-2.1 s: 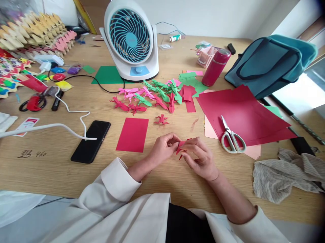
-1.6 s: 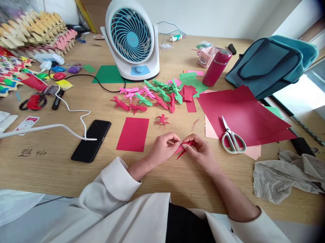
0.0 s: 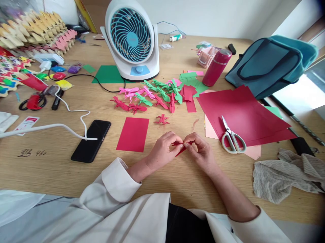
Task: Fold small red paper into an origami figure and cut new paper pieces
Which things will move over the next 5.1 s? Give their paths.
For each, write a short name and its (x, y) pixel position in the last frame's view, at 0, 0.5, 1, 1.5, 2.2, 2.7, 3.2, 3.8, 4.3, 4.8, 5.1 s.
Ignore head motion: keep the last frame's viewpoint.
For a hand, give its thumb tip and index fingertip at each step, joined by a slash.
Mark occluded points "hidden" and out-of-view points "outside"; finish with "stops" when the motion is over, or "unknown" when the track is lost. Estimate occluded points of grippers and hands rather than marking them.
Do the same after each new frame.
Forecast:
small red folded origami paper: (183, 146) (183, 147) (183, 147) (185, 145) (185, 144) (186, 144) (187, 145) (187, 146) (188, 144) (189, 136) (190, 136)
right hand: (186, 144)/(185, 146) (186, 143)/(186, 146) (186, 144)/(185, 146) (188, 142)/(187, 144) (188, 142)/(187, 145) (187, 143)/(186, 144) (186, 142)/(186, 145) (185, 144)/(184, 146) (188, 141)/(189, 145) (187, 140)/(184, 138) (186, 141)/(186, 144)

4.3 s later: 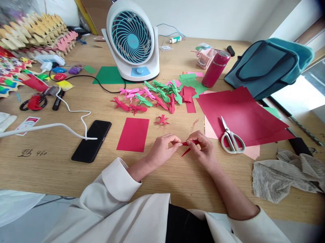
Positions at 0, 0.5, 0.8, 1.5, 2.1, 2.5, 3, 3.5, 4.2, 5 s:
small red folded origami paper: (187, 144) (188, 137) (190, 137) (182, 144) (179, 141) (178, 140) (176, 139) (178, 138) stops
left hand: (180, 143)/(180, 147) (181, 139)/(179, 142) (186, 147)/(184, 149) (183, 142)/(179, 145) (179, 136)/(176, 140) (178, 134)/(175, 138) (176, 132)/(172, 137) (180, 135)/(175, 142) (181, 137)/(179, 142) (181, 138)/(177, 144)
right hand: (188, 141)/(188, 145) (187, 140)/(184, 138) (186, 141)/(186, 144) (178, 148)/(183, 155) (179, 147)/(184, 153) stops

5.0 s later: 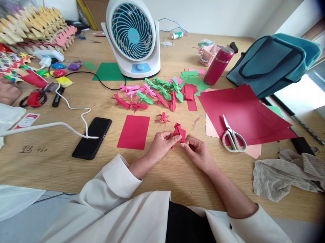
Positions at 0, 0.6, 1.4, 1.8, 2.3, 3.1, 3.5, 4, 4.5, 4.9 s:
small red folded origami paper: (180, 134) (180, 134) (179, 135) (179, 136) (179, 137) (177, 138) (176, 138) (177, 142) (179, 142) (178, 146)
left hand: (182, 136)/(178, 142) (183, 137)/(179, 142) (178, 131)/(174, 143) (179, 132)/(174, 138) (179, 133)/(174, 139) (179, 131)/(175, 137) (178, 130)/(175, 136) (180, 134)/(180, 139) (177, 138)/(181, 132) (173, 144)/(185, 140)
right hand: (180, 144)/(188, 151) (181, 145)/(186, 152) (180, 145)/(187, 153) (179, 146)/(186, 154) (179, 147)/(186, 154) (178, 149)/(183, 156) (183, 145)/(185, 149) (183, 146)/(180, 140) (183, 146)/(180, 141) (183, 147)/(180, 146)

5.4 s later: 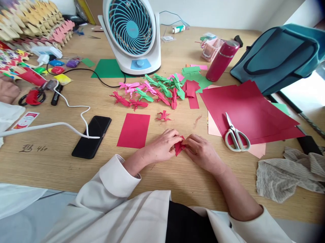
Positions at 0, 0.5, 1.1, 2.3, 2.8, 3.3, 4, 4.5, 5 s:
right hand: (184, 147)/(182, 147) (185, 147)/(180, 147) (186, 142)/(184, 145) (192, 150)/(183, 146) (191, 152)/(182, 145) (190, 152)/(182, 146) (189, 151)/(182, 145) (187, 150)/(181, 141) (185, 149)/(181, 139)

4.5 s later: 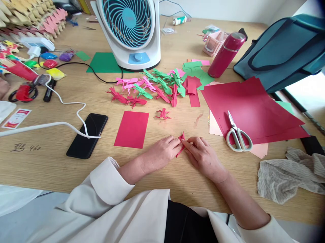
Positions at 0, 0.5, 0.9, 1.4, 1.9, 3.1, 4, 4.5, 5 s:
left hand: (177, 151)/(182, 146) (178, 150)/(181, 146) (178, 150)/(181, 147) (177, 149)/(181, 148) (178, 146)/(180, 147) (176, 147)/(182, 143) (172, 155)/(182, 142) (175, 157)/(182, 143) (180, 158)/(183, 141)
right hand: (187, 150)/(181, 141) (185, 148)/(181, 138) (185, 146)/(181, 136) (189, 144)/(182, 134) (188, 149)/(183, 149) (188, 149)/(183, 149) (188, 151)/(179, 145) (189, 150)/(179, 139) (187, 149)/(179, 136)

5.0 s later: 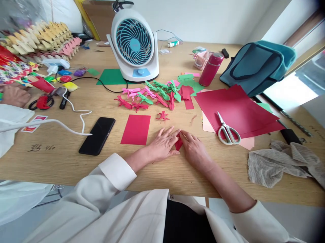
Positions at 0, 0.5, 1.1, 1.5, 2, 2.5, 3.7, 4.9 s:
left hand: (179, 153)/(181, 138) (178, 148)/(180, 139) (176, 151)/(182, 137) (176, 152)/(183, 138) (176, 154)/(184, 141) (175, 157)/(185, 144) (180, 161)/(187, 145) (172, 148)/(181, 140)
right hand: (185, 144)/(177, 134) (188, 142)/(178, 134) (189, 145)/(179, 140) (192, 146)/(180, 141) (190, 142)/(181, 137) unknown

